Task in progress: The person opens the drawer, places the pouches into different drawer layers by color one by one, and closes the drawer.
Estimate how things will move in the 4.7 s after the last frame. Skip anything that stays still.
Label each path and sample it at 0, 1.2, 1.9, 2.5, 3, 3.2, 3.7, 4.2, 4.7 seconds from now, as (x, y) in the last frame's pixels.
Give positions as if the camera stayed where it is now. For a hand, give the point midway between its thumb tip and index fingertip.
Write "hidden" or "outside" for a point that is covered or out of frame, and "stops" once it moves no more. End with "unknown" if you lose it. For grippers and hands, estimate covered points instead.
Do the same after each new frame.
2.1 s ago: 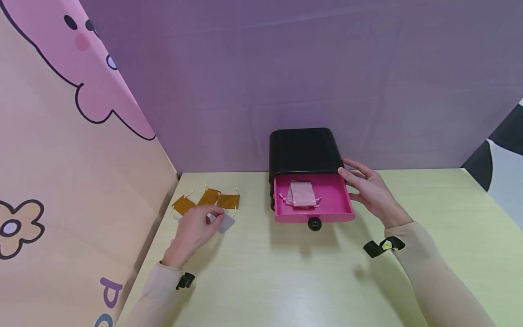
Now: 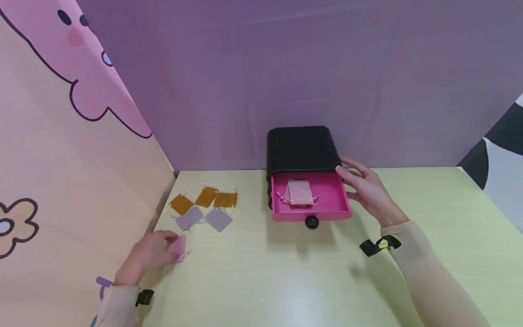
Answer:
pink drawstring pouch: (177, 248) (177, 252) (182, 244) (184, 240) (189, 232) (195, 232) (202, 230) (210, 224) (219, 223)
left hand: (193, 241) (193, 245) (194, 237) (194, 229) (201, 221) (206, 221) (213, 218) (220, 215) (229, 212)

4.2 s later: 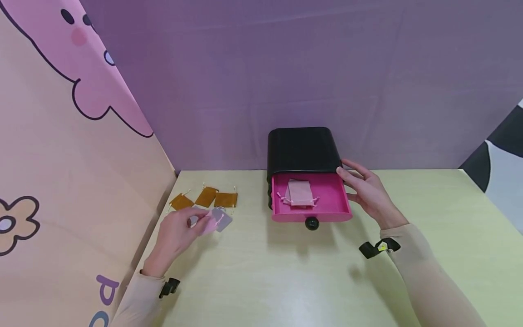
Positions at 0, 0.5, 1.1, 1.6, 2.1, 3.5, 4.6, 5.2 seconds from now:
pink drawstring pouch: (209, 224) (220, 221) (231, 215) (241, 208) (260, 200) (301, 192) (295, 190) (295, 190)
left hand: (221, 215) (229, 212) (243, 204) (253, 198) (271, 191) (310, 186) (310, 212) (322, 228)

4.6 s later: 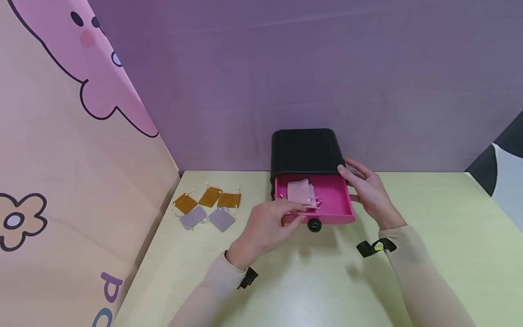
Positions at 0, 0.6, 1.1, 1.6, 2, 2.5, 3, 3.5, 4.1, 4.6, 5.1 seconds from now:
pink drawstring pouch: (298, 191) (298, 191) (298, 191) (298, 191) (297, 190) (297, 189) (297, 187) (298, 184) (298, 183) stops
pink drawer with black knob: (314, 201) (314, 201) (313, 201) (313, 200) (313, 199) (313, 199) (313, 198) (312, 196) (312, 195) (311, 192) (311, 190)
left hand: (313, 213) (325, 229) (323, 225) (321, 223) (322, 221) (322, 220) (322, 218) (320, 213) (321, 210) (322, 204) (321, 199)

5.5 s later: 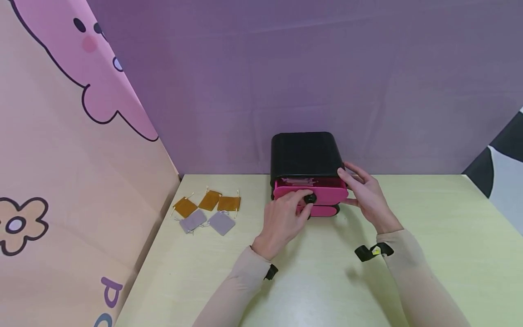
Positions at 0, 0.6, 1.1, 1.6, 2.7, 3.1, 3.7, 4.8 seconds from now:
left hand: (320, 198) (320, 194) (319, 190) (318, 189) (317, 202) (317, 202) (317, 205) (318, 214)

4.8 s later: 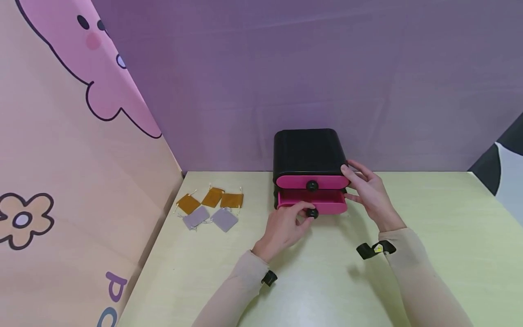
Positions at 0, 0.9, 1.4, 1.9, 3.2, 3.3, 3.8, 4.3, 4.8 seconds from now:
left hand: (321, 212) (322, 220) (323, 224) (322, 226) (305, 227) (300, 227) (280, 223) (261, 219) (245, 218)

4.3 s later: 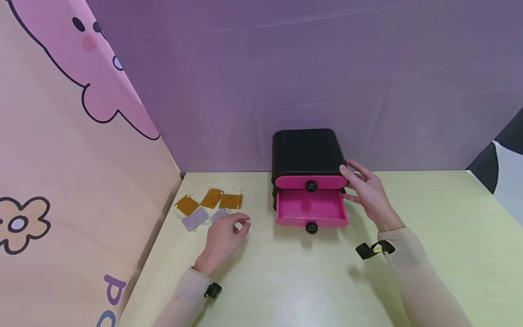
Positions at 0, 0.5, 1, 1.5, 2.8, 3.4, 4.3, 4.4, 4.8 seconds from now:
gray drawstring pouch: (220, 216) (220, 216) (220, 216) (226, 220) (234, 220) (241, 220) (257, 214) (263, 213) (275, 213)
left hand: (260, 220) (244, 219) (234, 224) (235, 224) (242, 219) (248, 218) (265, 214) (268, 213) (279, 212)

